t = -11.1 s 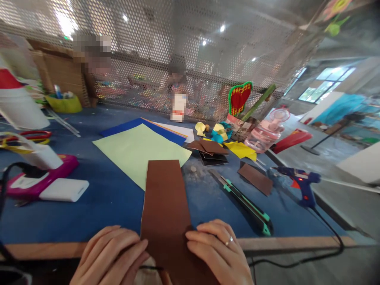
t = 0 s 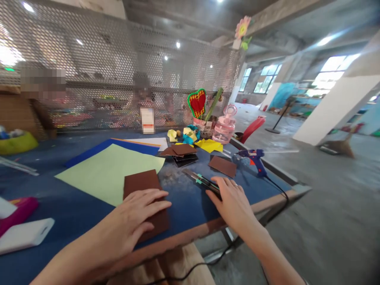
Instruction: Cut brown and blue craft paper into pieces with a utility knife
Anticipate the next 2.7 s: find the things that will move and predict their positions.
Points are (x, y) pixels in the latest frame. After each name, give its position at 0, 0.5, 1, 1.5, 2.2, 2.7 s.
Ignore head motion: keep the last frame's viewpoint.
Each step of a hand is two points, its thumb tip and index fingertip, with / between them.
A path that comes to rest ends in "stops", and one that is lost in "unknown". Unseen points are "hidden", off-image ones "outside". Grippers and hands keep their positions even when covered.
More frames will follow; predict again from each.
large brown craft paper sheet: (145, 203) (146, 204) (151, 202) (151, 203) (149, 204) (170, 198)
black and green utility knife: (208, 184) (212, 212) (205, 243) (205, 244) (209, 242) (228, 236)
left hand: (149, 219)/(171, 205) (154, 213)/(154, 187) (155, 214)/(160, 193) (161, 215)/(177, 203) (182, 202)/(176, 198) (202, 204)/(205, 198)
right hand: (212, 190)/(212, 182) (216, 223)/(209, 211) (213, 257)/(196, 238) (209, 262)/(197, 238) (216, 262)/(200, 238) (230, 251)/(214, 227)

